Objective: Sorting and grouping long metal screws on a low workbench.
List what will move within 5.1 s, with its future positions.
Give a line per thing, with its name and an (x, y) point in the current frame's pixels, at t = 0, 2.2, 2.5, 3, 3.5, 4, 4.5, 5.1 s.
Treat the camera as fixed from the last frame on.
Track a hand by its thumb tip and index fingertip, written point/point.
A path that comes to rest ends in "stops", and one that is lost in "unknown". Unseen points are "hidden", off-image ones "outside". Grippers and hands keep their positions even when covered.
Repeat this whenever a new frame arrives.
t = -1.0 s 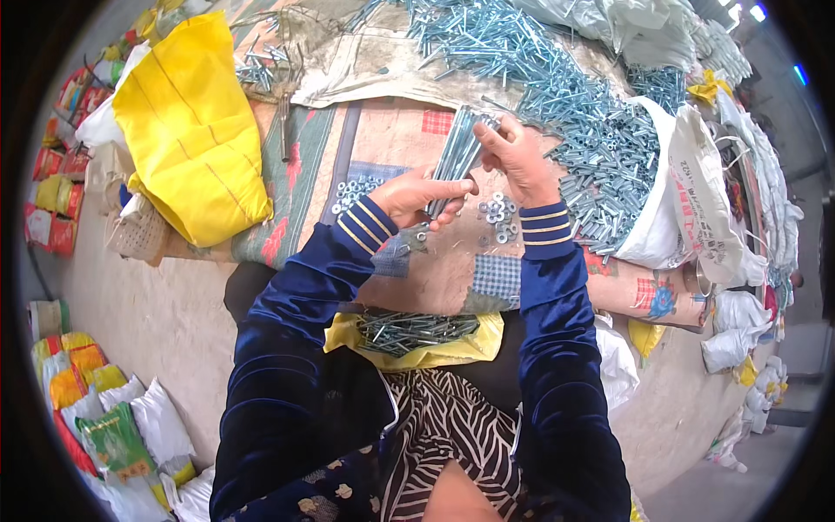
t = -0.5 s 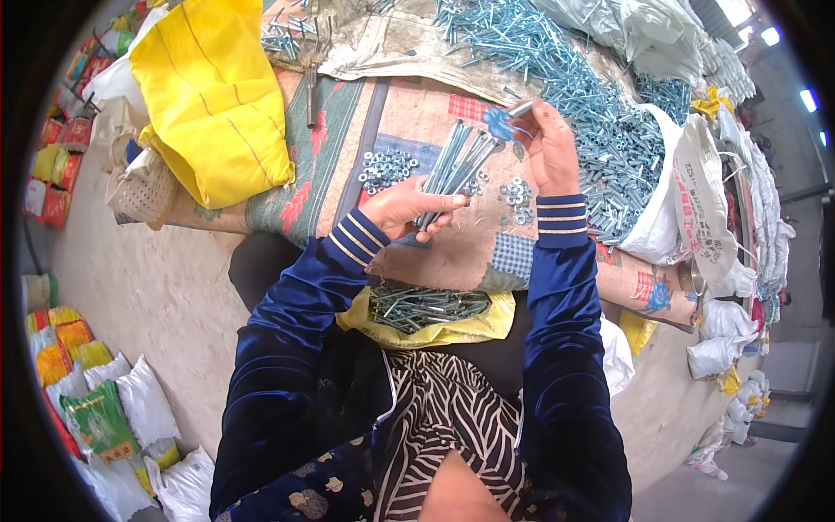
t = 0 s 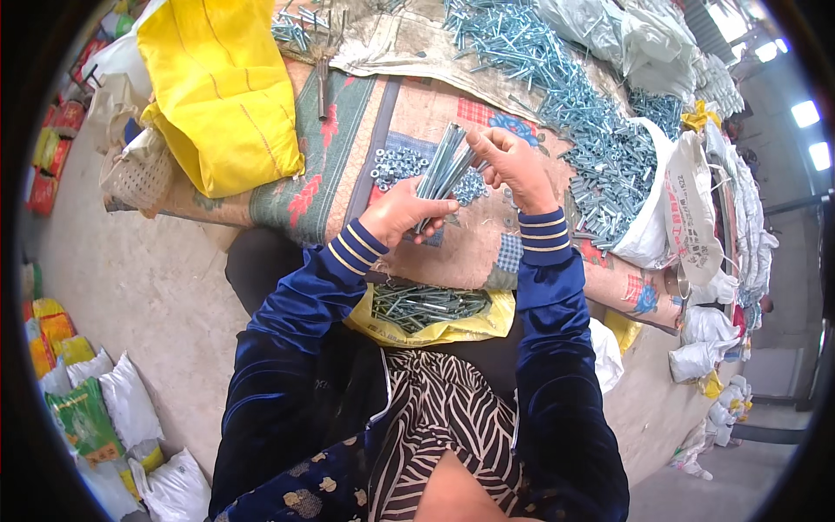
bundle of long metal screws: (442, 172) (403, 178) (409, 191) (395, 188) stops
short metal sleeve: hidden (502, 155) (481, 183) (438, 201) (436, 205) (474, 186) (480, 187) (483, 187)
left hand: (458, 208)/(452, 204) (415, 218)/(434, 203) (418, 236)/(431, 227) (413, 208)/(424, 208) (418, 210)/(422, 205) (416, 217)/(417, 216) stops
right hand: (471, 135)/(473, 150) (511, 163)/(506, 150) (499, 184)/(483, 173) (439, 196)/(447, 196) (443, 197)/(435, 197) (489, 173)/(479, 174) (486, 171)/(482, 187) (492, 172)/(483, 178)

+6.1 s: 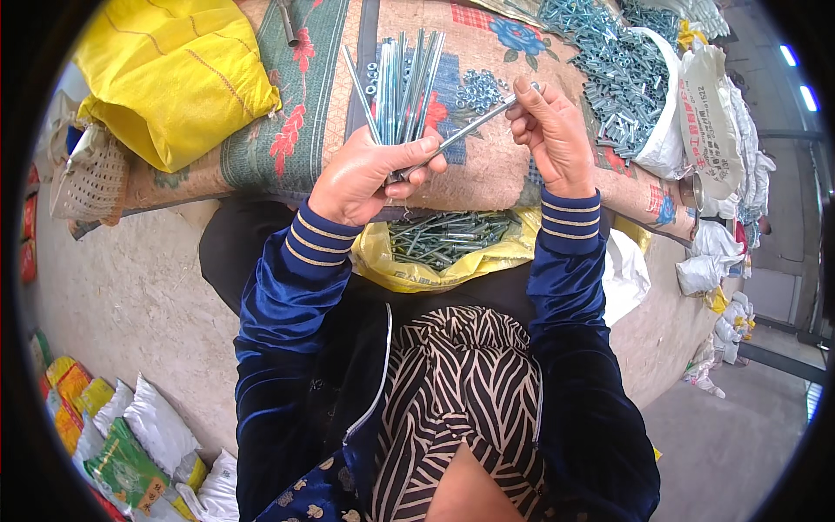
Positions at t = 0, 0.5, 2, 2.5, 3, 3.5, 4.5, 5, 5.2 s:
bundle of long metal screws: (401, 99) (396, 103) (374, 94) (382, 102) (345, 93) (367, 99) (402, 117) (396, 104) (390, 103)
left hand: (436, 142)/(436, 139) (433, 142)/(432, 140) (409, 121)/(411, 121) (420, 136)/(418, 131) (392, 113)/(392, 109) (409, 133)/(406, 127) (439, 153)/(432, 151) (425, 140)/(427, 130) (423, 143)/(421, 141)
right hand: (523, 82)/(520, 99) (523, 90)/(517, 103) (505, 86)/(508, 81) (494, 75)/(486, 61) (449, 63)/(445, 49) (489, 68)/(482, 60) (500, 98)/(480, 100) (492, 69)/(476, 77) (467, 94)/(470, 104)

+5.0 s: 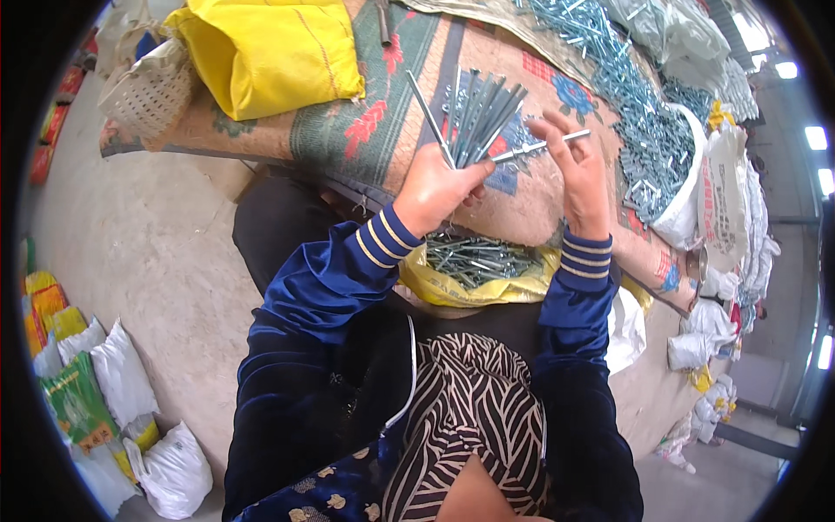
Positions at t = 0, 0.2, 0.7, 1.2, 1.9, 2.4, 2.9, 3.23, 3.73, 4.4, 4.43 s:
bundle of long metal screws: (474, 128) (469, 125) (472, 122) (473, 137) (419, 117) (393, 101) (398, 103) (419, 109) (522, 191) (494, 173) (493, 171)
left hand: (492, 165)/(493, 158) (489, 167)/(486, 166) (489, 162)/(485, 165) (494, 174)/(493, 177) (452, 132)/(461, 136) (426, 107)/(441, 110) (432, 114)/(443, 115) (448, 122)/(460, 129) (531, 214)/(530, 228) (505, 209)/(506, 218) (506, 209)/(506, 219)
right hand: (560, 119)/(542, 123) (532, 136)/(529, 146) (531, 137)/(530, 137) (516, 159)/(511, 152) (502, 89)/(500, 87) (445, 22)/(444, 19) (412, 25)/(407, 17) (510, 86)/(507, 84) (539, 140)/(524, 137) (591, 160)/(588, 150) (588, 160)/(585, 148)

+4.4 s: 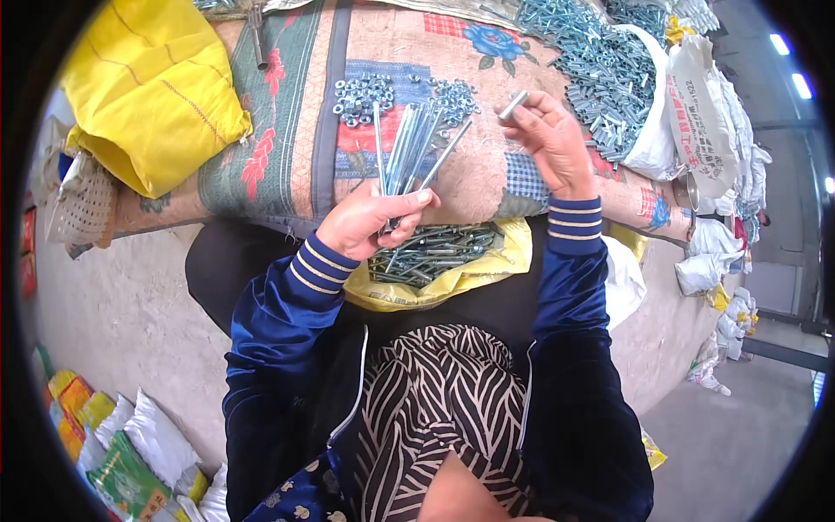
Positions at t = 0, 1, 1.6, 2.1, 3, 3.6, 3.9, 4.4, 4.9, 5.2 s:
bundle of long metal screws: (403, 159) (400, 164) (375, 145) (355, 138) (364, 135) (349, 129) (370, 137) (382, 141) (395, 140) (396, 138)
short metal sleeve: (513, 106) (487, 157) (392, 203) (378, 196) (389, 200) (374, 189) (387, 197) (432, 168) stops
left hand: (427, 197)/(433, 206) (429, 209)/(423, 206) (406, 172)/(411, 179) (389, 163)/(398, 163) (404, 174)/(406, 177) (387, 164)/(387, 161) (404, 172)/(406, 172) (418, 175)/(419, 182) (417, 183)/(413, 176) (416, 184)/(411, 177)
right hand: (520, 111)/(515, 97) (508, 146)/(499, 136) (519, 138)/(522, 130) (484, 114)/(491, 107) (473, 104)/(473, 99) (457, 78)/(453, 77) (466, 121)/(462, 112) (467, 120)/(453, 122) (467, 123)/(462, 126) (467, 130)/(461, 124)

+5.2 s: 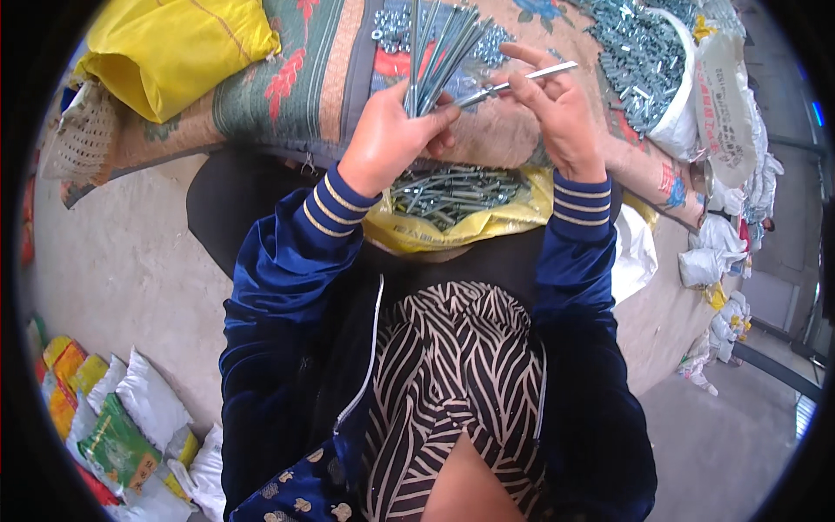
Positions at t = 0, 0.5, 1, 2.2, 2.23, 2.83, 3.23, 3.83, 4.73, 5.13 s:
bundle of long metal screws: (437, 65) (461, 88) (444, 81) (427, 84) (421, 81) (409, 72) (389, 58) (405, 68) (383, 62) (405, 70)
left hand: (455, 112)/(449, 107) (460, 119)/(456, 104) (460, 123)/(458, 115) (449, 116)/(461, 118) (442, 108)/(454, 110) (435, 96)/(442, 102) (417, 80)/(428, 82) (437, 100)/(437, 104) (413, 83)/(420, 86) (437, 104)/(437, 104)
right hand: (513, 65)/(503, 62) (492, 99)/(489, 95) (493, 99)/(493, 101) (537, 69)/(525, 61) (541, 69)/(530, 61) (563, 96)/(566, 89) (499, 76)/(495, 67) (510, 54)/(502, 38) (477, 36)/(484, 26) (517, 53)/(513, 44)

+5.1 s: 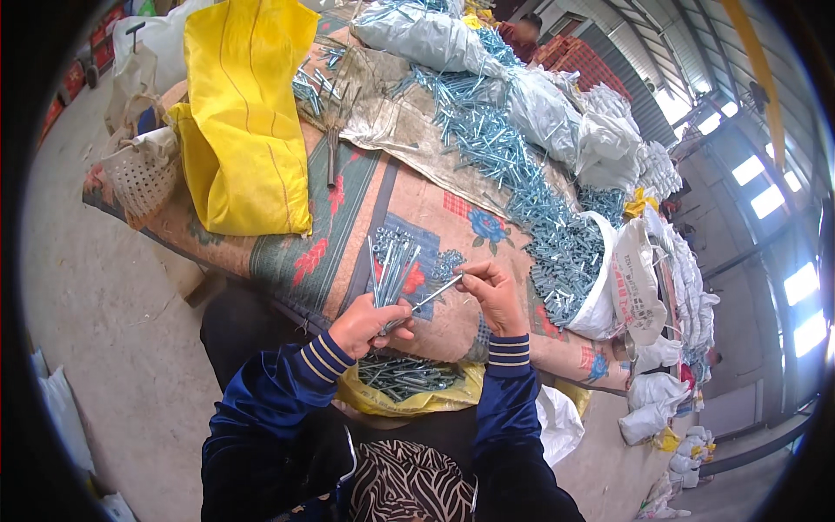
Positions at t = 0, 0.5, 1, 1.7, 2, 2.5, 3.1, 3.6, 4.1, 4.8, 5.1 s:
bundle of long metal screws: (391, 281) (394, 273) (404, 283) (401, 278) (414, 291) (419, 298) (398, 284) (393, 290) (396, 294) (387, 287) (387, 280)
short metal sleeve: hidden hidden hidden hidden hidden hidden hidden hidden (481, 282) (390, 328) (388, 320)
right hand: (466, 278)/(465, 270) (443, 293)/(442, 285) (461, 286)/(460, 284) (452, 284)/(446, 286) (429, 301)/(429, 302) (431, 300)/(430, 305) (561, 316)/(561, 322) (532, 287)/(539, 284) (487, 284)/(484, 277) (469, 287)/(466, 280) (489, 282)/(494, 279)

